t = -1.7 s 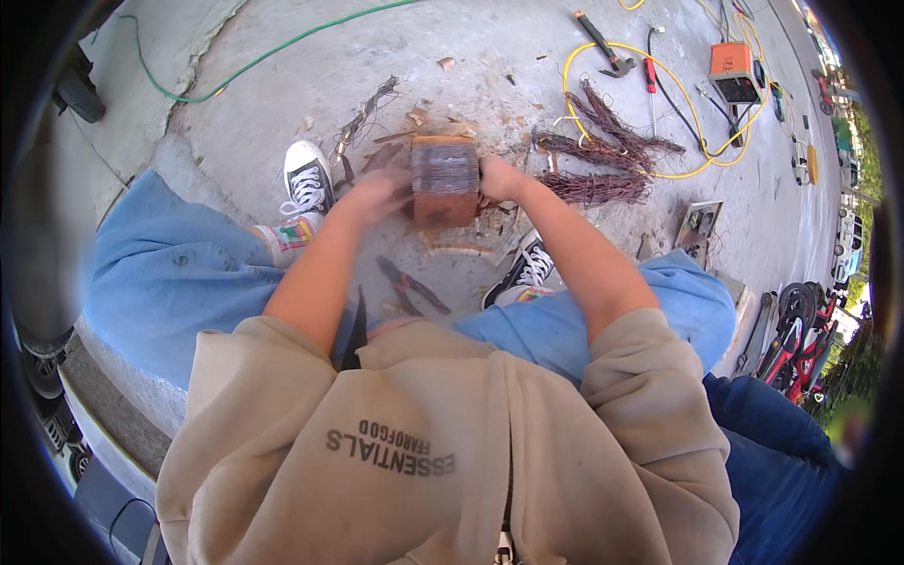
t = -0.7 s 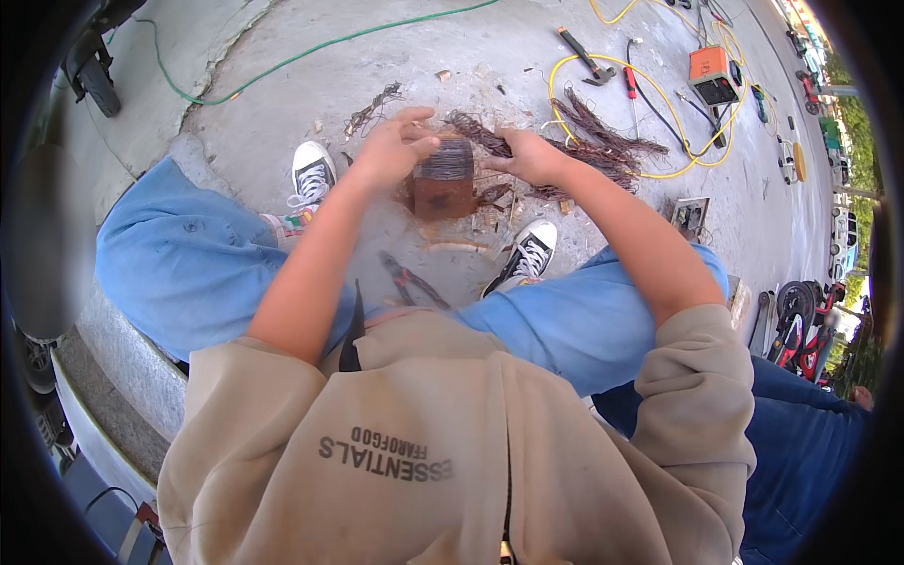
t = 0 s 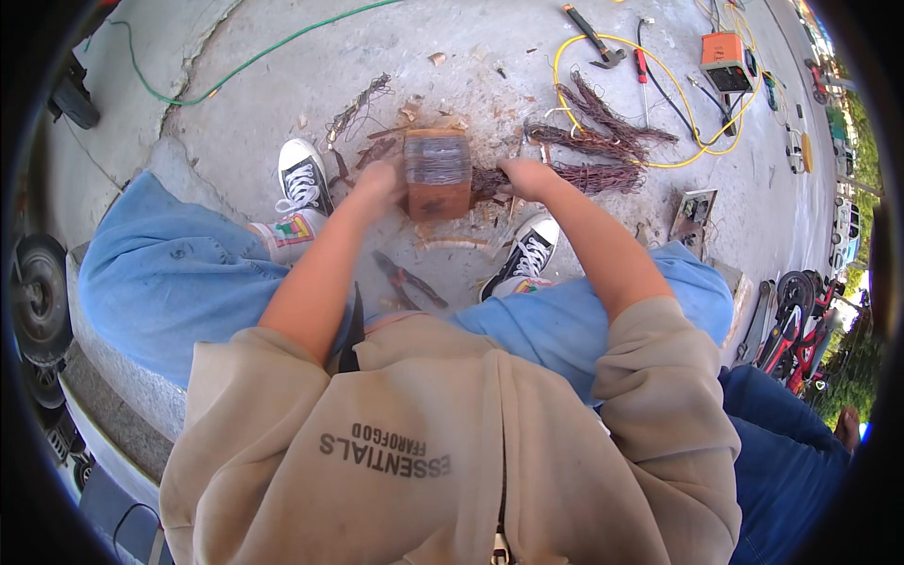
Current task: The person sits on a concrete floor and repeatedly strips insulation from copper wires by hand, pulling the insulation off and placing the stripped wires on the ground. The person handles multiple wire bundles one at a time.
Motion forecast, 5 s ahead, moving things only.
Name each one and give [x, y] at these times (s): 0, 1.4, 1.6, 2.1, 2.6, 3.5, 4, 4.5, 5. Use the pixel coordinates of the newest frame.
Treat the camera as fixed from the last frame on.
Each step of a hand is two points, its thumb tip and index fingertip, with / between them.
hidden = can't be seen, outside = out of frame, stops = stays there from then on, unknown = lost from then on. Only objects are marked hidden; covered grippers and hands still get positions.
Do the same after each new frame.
coiled bundle of copper wire: [492, 181] [413, 120] [474, 91] [484, 45] [448, 118] [411, 116] [522, 164] [499, 167] [444, 164]
left hand: [402, 153]/[416, 160] [378, 114]/[375, 91] [419, 143]/[428, 131] [366, 97]/[351, 129] [404, 124]/[406, 104] [447, 103]/[431, 89] [399, 150]/[399, 152] [399, 155]/[411, 155] [398, 158]/[408, 157]
right hand: [502, 192]/[503, 171] [381, 131]/[395, 128] [430, 90]/[434, 110] [433, 19]/[441, 50] [404, 186]/[419, 146] [412, 156]/[420, 129] [529, 180]/[543, 163] [518, 166]/[519, 166] [467, 184]/[462, 171]

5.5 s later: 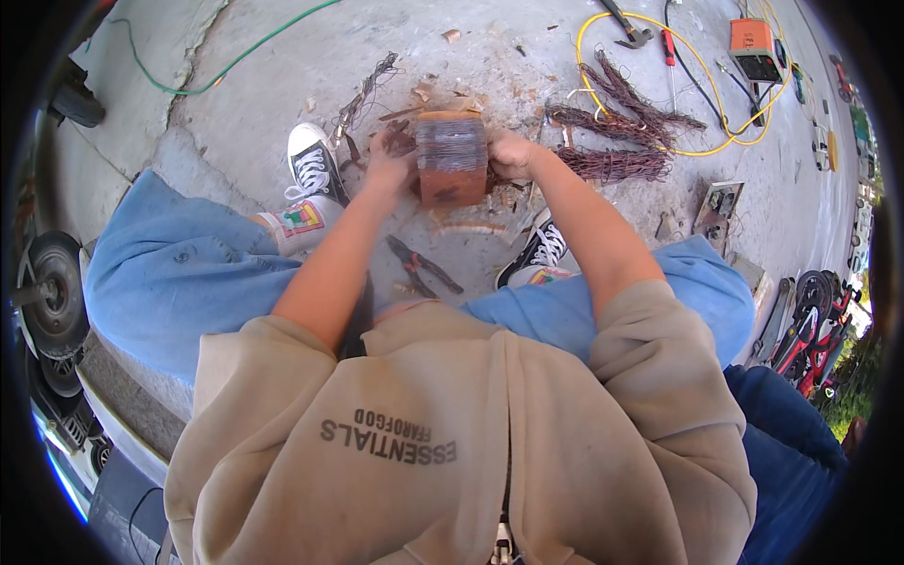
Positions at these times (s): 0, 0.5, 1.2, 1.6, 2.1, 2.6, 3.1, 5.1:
coiled bundle of copper wire: [401, 145] [390, 146] [537, 104] [515, 161] [499, 161] [455, 158] [404, 158] [502, 161]
left hand: [413, 154]/[391, 131] [388, 153]/[366, 125] [416, 139]/[411, 132] [414, 161]/[420, 150] [422, 156]/[430, 143] [416, 158]/[428, 152] [402, 154]/[393, 142] [418, 152]/[430, 149]
right hand: [466, 154]/[453, 147] [484, 98]/[483, 97] [506, 130]/[537, 103] [506, 185]/[516, 164] [496, 169]/[489, 147] [487, 153]/[477, 149] [504, 116]/[503, 118] [495, 153]/[480, 147]

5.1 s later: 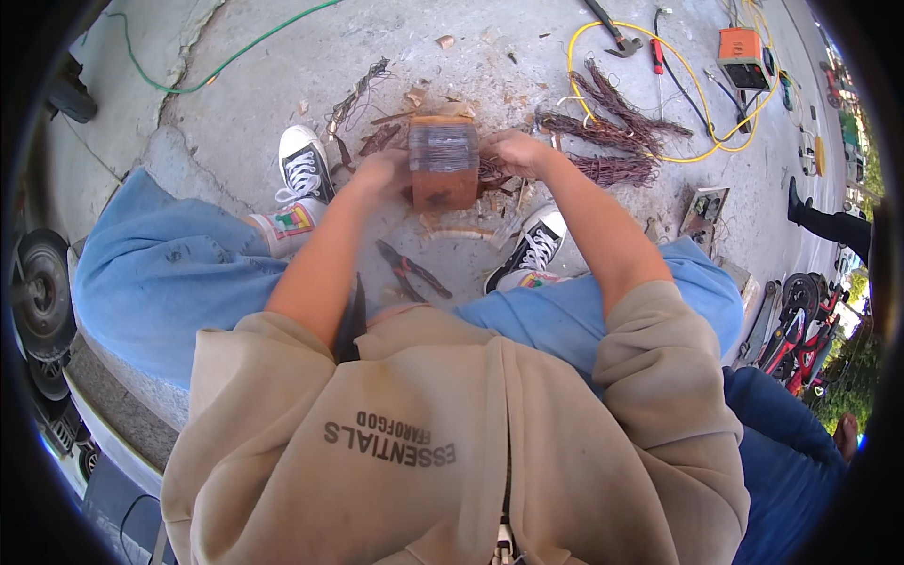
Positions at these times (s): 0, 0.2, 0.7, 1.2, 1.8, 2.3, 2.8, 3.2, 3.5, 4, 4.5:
coiled bundle of copper wire: [490, 167] [467, 167] [392, 170] [401, 124] [376, 113] [354, 110] [303, 171] [207, 148] [328, 111] [497, 97] [431, 124]
left hand: [407, 157]/[419, 154] [398, 152]/[402, 152] [380, 157]/[366, 160] [339, 135]/[352, 133] [416, 164]/[413, 146] [403, 153]/[404, 149] [361, 165]/[360, 165] [327, 175]/[336, 184] [360, 152]/[363, 158] [371, 120]/[375, 127] [369, 62]/[395, 72]
right hand: [484, 158]/[469, 153] [475, 150]/[466, 151] [379, 209]/[368, 152] [370, 140]/[385, 129] [352, 118]/[375, 122] [331, 118]/[351, 119] [296, 180]/[309, 173] [179, 171]/[207, 188] outside [472, 164]/[507, 88] [410, 137]/[419, 116]

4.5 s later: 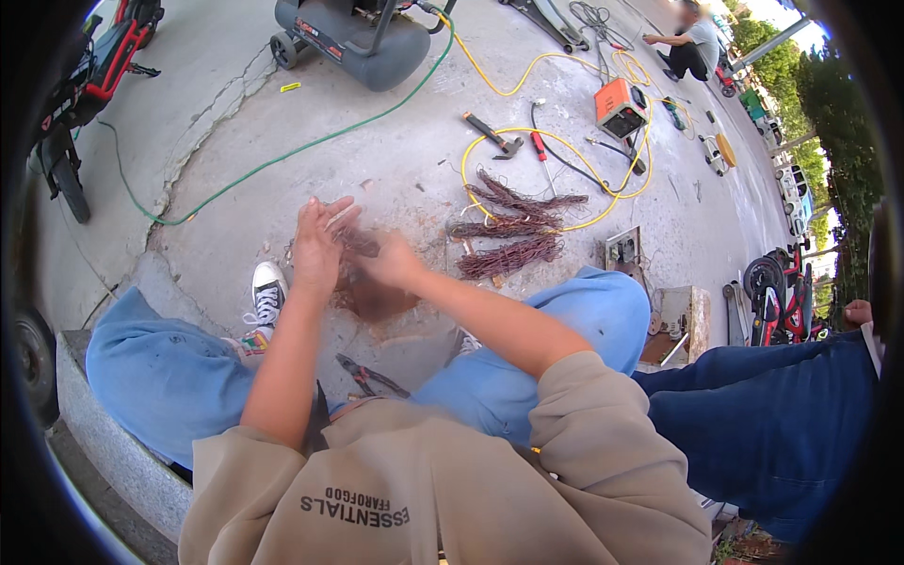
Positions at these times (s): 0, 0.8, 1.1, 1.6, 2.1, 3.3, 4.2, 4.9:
coiled bundle of copper wire: [362, 246] [357, 282] [383, 258] [433, 255] [452, 234] [421, 275] [332, 280] [338, 168]
left hand: [312, 200]/[330, 206] [349, 215]/[345, 227] [371, 240]/[364, 231] [363, 268]/[346, 269] [365, 265]/[365, 270] [351, 278]/[362, 272] [320, 270]/[311, 276] [296, 222]/[317, 222]
right hand: [348, 257]/[353, 242] [363, 289]/[365, 274] [378, 270]/[377, 254] [435, 274]/[438, 252] [433, 234]/[443, 244] [420, 254]/[418, 260] [417, 224]/[419, 228] [317, 188]/[333, 217]

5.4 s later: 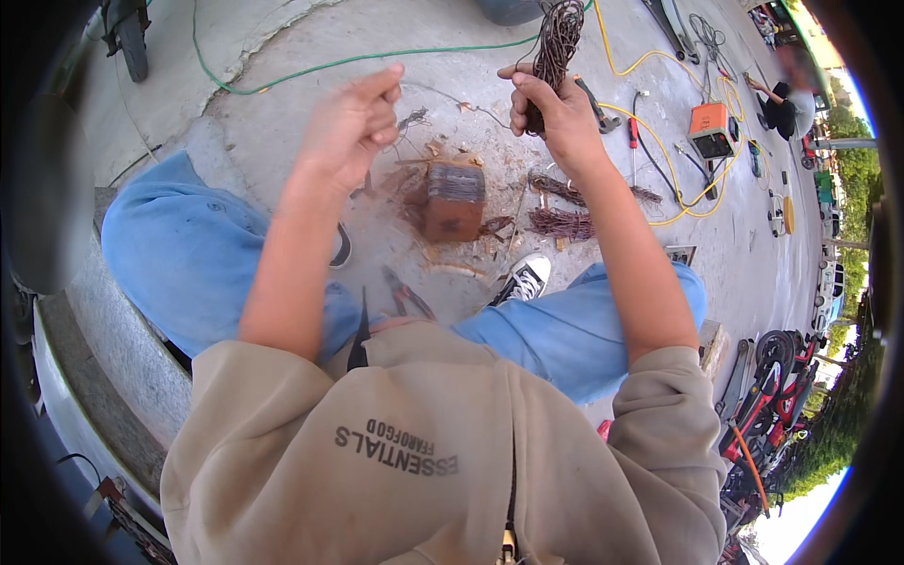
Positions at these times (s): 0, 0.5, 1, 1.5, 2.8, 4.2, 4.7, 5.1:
coiled bundle of copper wire: [551, 64] [494, 83] [449, 116] [503, 151] [556, 210] [404, 196] [438, 179] [525, 183]
left hand: [392, 69]/[392, 96] [476, 34]/[473, 44] [492, 67]/[472, 106] [489, 127]/[499, 152] [512, 184]/[498, 171] [390, 196]/[390, 186] [426, 180]/[432, 162] [413, 165]/[411, 169]
right hand: [513, 77]/[502, 75] [446, 119]/[464, 133] [430, 171]/[434, 166] [507, 177]/[524, 164] [560, 228]/[579, 217] [488, 202]/[489, 188] [420, 216]/[421, 182] [513, 200]/[527, 184]

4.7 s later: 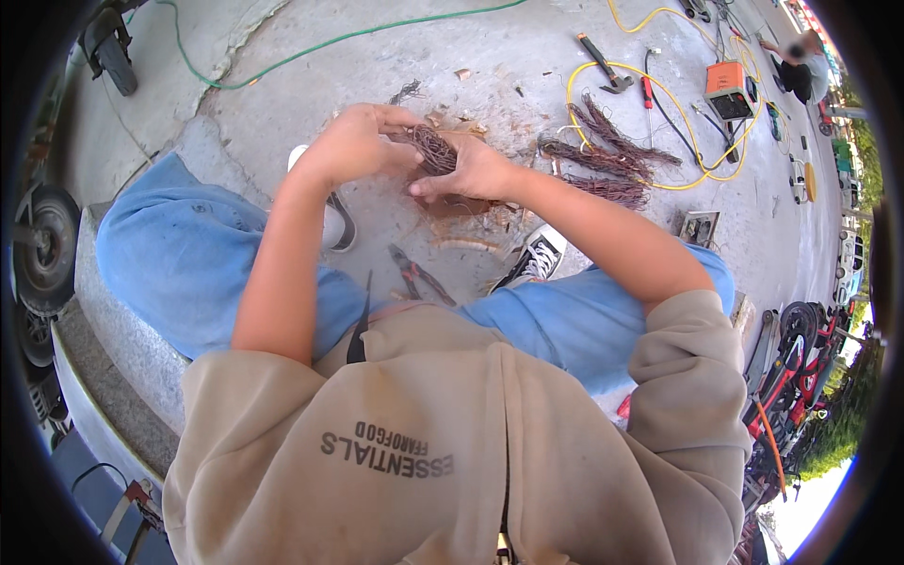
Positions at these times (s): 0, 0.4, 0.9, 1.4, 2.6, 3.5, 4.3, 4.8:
coiled bundle of copper wire: [432, 153] [534, 149] [495, 180] [490, 178] [418, 182] [510, 113] [507, 185] [498, 186]
left hand: [417, 156]/[424, 135] [411, 139]/[410, 143] [427, 177]/[437, 164] [433, 190]/[438, 180] [417, 178]/[416, 170] [451, 114]/[446, 98] [430, 173]/[443, 163] [430, 177]/[443, 172]
right hand: [415, 194]/[417, 157] [522, 168]/[536, 150] [500, 192]/[494, 174] [484, 202]/[481, 182] [488, 182]/[487, 173] [511, 150]/[516, 137] [525, 190]/[520, 177] [507, 192]/[495, 171]

